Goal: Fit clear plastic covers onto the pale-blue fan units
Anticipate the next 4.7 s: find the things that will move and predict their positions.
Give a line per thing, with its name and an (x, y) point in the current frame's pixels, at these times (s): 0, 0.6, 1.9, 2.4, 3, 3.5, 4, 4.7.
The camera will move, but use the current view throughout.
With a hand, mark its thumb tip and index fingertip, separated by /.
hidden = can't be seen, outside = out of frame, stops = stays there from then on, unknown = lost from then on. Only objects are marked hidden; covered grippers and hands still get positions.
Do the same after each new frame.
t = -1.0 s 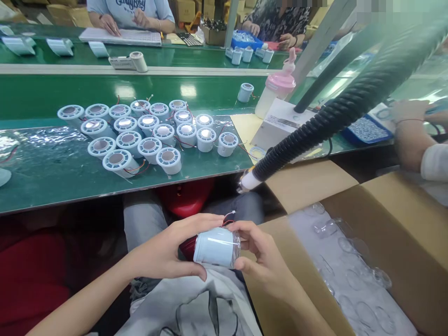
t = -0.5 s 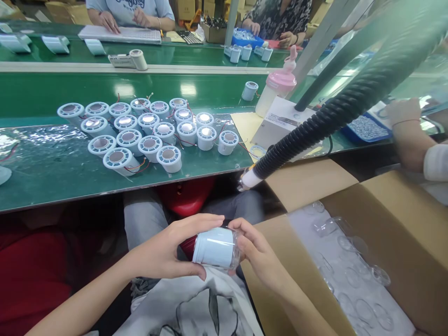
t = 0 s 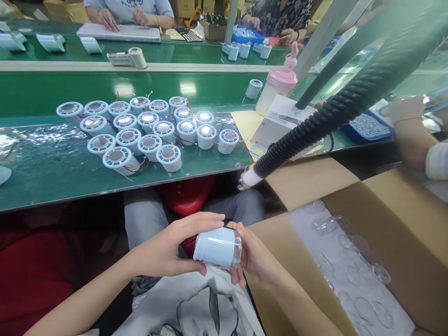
pale-blue fan unit: (214, 246) (212, 237) hidden (197, 73) stops
clear plastic cover: (227, 248) (220, 239) hidden (197, 77) stops
pale-blue fan unit: (227, 141) (227, 141) (227, 141) (223, 139) (195, 225) (185, 231) (201, 222) (204, 230)
clear plastic cover: hidden hidden hidden hidden (225, 219) (222, 227) (217, 229) (215, 232)
left hand: (206, 272)/(224, 225) (210, 254)/(218, 218) unknown
right hand: (234, 219)/(222, 245) (222, 266)/(227, 231) unknown

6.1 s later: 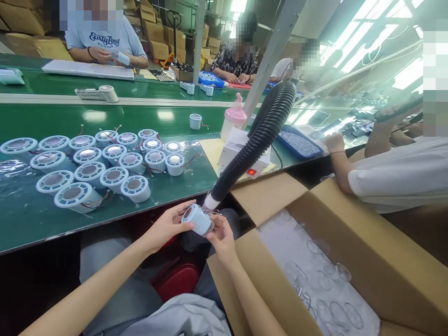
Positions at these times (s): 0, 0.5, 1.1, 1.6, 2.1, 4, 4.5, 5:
pale-blue fan unit: (197, 219) (182, 259) (178, 269) (178, 276) (179, 276) (158, 117) stops
clear plastic cover: (206, 224) (195, 259) (192, 269) (193, 275) (194, 276) (158, 121) stops
pale-blue fan unit: (175, 164) (175, 164) (175, 164) (175, 164) (175, 164) (175, 164) (170, 169) (167, 232)
left hand: (197, 224)/(198, 201) (178, 286)/(188, 236) (173, 301)/(185, 245) (168, 311)/(184, 251) (170, 306)/(184, 255) (178, 149)/(181, 139) (171, 180)/(184, 171) (172, 206)/(179, 220)
right hand: (209, 235)/(210, 219) (196, 278)/(197, 251) (197, 261)/(195, 250) (198, 244)/(195, 262) (205, 247)/(187, 296) unknown

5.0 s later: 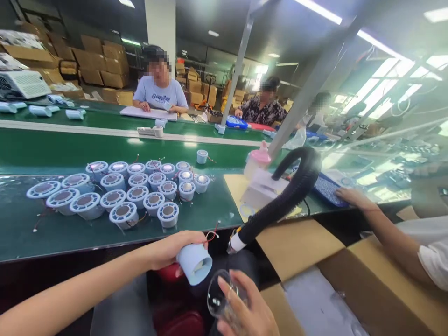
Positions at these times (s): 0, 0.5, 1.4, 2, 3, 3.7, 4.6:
pale-blue fan unit: (195, 262) (196, 297) (208, 301) (206, 307) (205, 311) (210, 299) (214, 269)
clear plastic cover: hidden (215, 310) (218, 304) (218, 311) (219, 314) (222, 305) (230, 280)
left hand: (204, 236)/(207, 253) (203, 300)/(210, 293) (208, 332)/(218, 283) outside/(215, 279) outside/(213, 282) (200, 330)/(215, 265) (207, 279)/(221, 266)

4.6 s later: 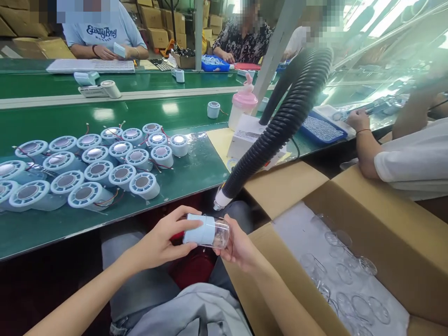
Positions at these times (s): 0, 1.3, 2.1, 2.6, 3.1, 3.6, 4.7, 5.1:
pale-blue fan unit: (199, 230) outside hidden hidden hidden hidden hidden hidden
clear plastic cover: (219, 233) hidden hidden hidden (203, 259) (203, 268) (196, 272) (196, 277)
pale-blue fan unit: (145, 185) (145, 185) (145, 185) (143, 189) (163, 252) (182, 272) (186, 270) (187, 274)
left hand: (193, 240)/(205, 226) outside unknown

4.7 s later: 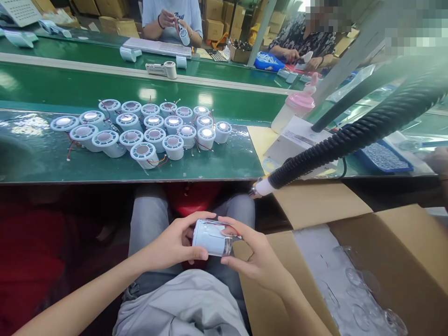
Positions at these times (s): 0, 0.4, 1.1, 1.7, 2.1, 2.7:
clear plastic cover: (223, 240) (223, 243) (226, 249) (226, 249) (225, 250) (224, 246)
pale-blue fan unit: (209, 237) (210, 240) (214, 247) stops
left hand: (210, 257)/(215, 217) (210, 264)/(216, 220) (207, 276)/(220, 225) (204, 275)/(220, 227) (202, 276)/(219, 228) (205, 269)/(219, 230)
right hand: (223, 260)/(220, 224) (221, 266)/(221, 224) (228, 265)/(228, 233) (230, 232)/(225, 233) (229, 220)/(213, 249) (232, 226)/(213, 260)

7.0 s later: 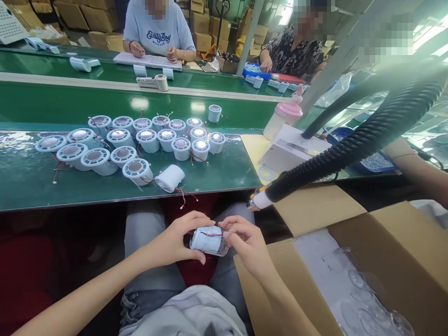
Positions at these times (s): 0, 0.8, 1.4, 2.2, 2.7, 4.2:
pale-blue fan unit: (207, 240) (211, 252) (211, 257) (213, 261) (213, 251) (196, 103)
clear plastic cover: (220, 243) (223, 254) (224, 259) (226, 263) (223, 254) (196, 107)
left hand: (208, 265)/(216, 225) (208, 280)/(218, 229) (205, 286)/(218, 235) (204, 289)/(222, 239) (211, 269)/(218, 230) (192, 106)/(188, 101)
right hand: (225, 232)/(228, 247) (225, 274)/(224, 240) (231, 259)/(225, 243) (230, 232)/(218, 263) (231, 262)/(225, 245) unknown

